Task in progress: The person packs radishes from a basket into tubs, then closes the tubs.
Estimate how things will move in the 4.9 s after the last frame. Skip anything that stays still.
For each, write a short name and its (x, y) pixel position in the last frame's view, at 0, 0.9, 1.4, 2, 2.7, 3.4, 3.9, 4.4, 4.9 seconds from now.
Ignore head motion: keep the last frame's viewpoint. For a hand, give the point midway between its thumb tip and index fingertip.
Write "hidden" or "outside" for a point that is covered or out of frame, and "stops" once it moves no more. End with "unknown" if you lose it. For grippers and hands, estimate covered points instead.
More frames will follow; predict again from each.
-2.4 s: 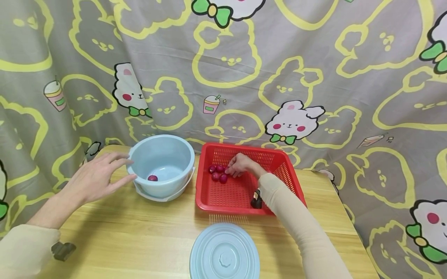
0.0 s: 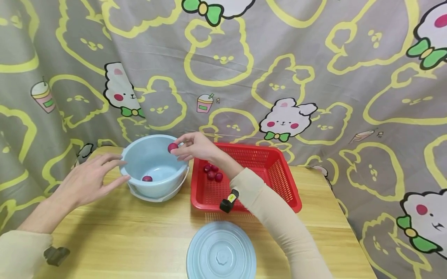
small red radish: (172, 147) (157, 167) hidden hidden hidden hidden hidden hidden hidden
right hand: (173, 150) (160, 155) (169, 152) (188, 155) (209, 158) (220, 162) (224, 167) (221, 172) (218, 176)

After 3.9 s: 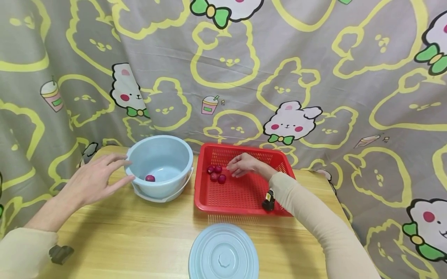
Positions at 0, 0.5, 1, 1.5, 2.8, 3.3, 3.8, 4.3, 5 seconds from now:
small red radish: (221, 179) (221, 179) (222, 179) (221, 179) (221, 152) (209, 146) (191, 148) (174, 153) (163, 159)
right hand: (228, 169) (224, 174) (222, 178) (220, 179) (221, 152) (210, 145) (191, 146) (174, 151) (162, 158)

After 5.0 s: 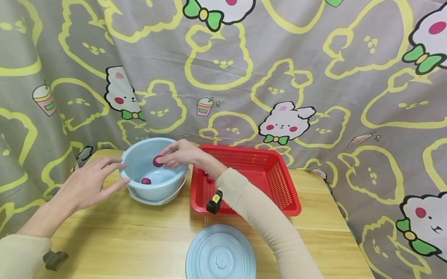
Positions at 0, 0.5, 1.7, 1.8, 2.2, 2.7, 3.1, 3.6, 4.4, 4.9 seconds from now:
small red radish: (158, 160) hidden (165, 172) stops
right hand: (158, 160) (159, 159) (195, 149) (198, 149) (208, 151) (213, 156) (217, 158) (217, 163) (216, 169) (214, 171)

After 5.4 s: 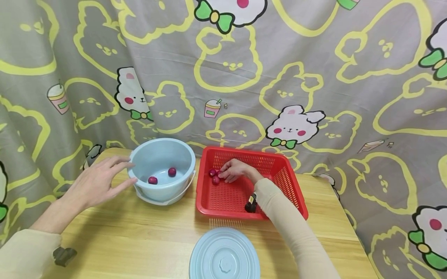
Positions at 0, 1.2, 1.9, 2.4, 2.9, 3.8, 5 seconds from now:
small red radish: (221, 174) (223, 168) (221, 158) (214, 155) (202, 151) (172, 154) (161, 168)
right hand: (220, 176) (224, 170) (220, 161) (214, 157) (203, 152) (173, 156) (165, 161)

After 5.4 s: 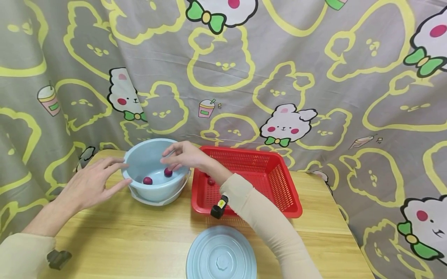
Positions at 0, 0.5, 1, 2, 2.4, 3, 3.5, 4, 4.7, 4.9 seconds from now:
right hand: (162, 160) (173, 157) (190, 155) (209, 157) (211, 159) (211, 165) (210, 170) (208, 172) (206, 175) (206, 176)

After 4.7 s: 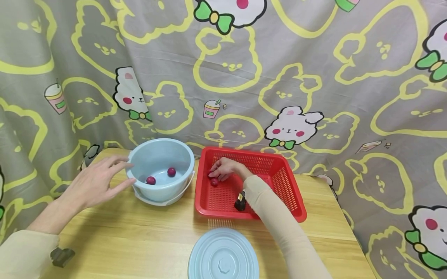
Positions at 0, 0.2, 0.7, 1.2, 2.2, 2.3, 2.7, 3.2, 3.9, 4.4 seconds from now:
small red radish: (211, 174) (211, 175) (213, 173) (214, 168) (210, 157) (209, 156) (203, 154) (189, 151) (167, 159) (163, 161)
right hand: (210, 176) (210, 177) (211, 174) (213, 169) (209, 158) (208, 158) (201, 155) (187, 151) (166, 160) (160, 162)

